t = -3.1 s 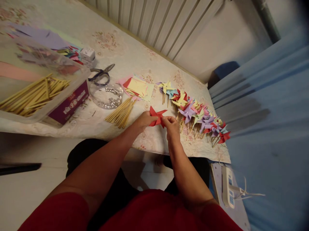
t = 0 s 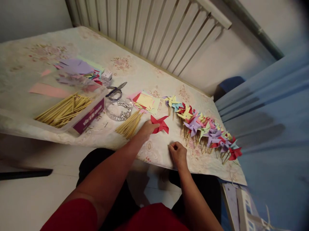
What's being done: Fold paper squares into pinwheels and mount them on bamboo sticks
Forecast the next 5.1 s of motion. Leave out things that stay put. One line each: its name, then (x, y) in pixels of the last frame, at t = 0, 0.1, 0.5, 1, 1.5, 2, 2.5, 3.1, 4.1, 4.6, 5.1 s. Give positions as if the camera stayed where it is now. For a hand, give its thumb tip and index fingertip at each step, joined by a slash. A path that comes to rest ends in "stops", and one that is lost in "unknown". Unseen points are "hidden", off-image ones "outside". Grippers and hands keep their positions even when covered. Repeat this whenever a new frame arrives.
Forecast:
right hand: (170, 145)/(171, 149) (169, 144)/(171, 148) (172, 148)/(169, 148) (173, 147)/(170, 148) (173, 146)/(172, 147) (173, 147)/(172, 148) (172, 147)/(170, 147) (172, 146)/(170, 147) (170, 146)/(169, 147) (170, 145)/(169, 146) (172, 138)/(170, 139)

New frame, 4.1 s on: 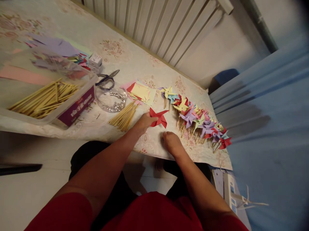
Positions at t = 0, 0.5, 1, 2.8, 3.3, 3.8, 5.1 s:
right hand: (165, 138)/(164, 138) (165, 137)/(164, 138) (168, 130)/(166, 131) (161, 120)/(159, 122) (160, 120)/(158, 122) stops

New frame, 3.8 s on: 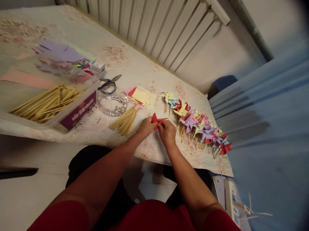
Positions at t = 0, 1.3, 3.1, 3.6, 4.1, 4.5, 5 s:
red paper pinwheel: (157, 121) (156, 121) (157, 123) (157, 123) (157, 126) (152, 137) (146, 149)
left hand: (157, 124)/(157, 123) (155, 124)/(157, 123) (158, 125)/(158, 123) (159, 127)/(158, 125) (158, 128)/(158, 125) (155, 139)/(153, 132) (150, 151)/(147, 144)

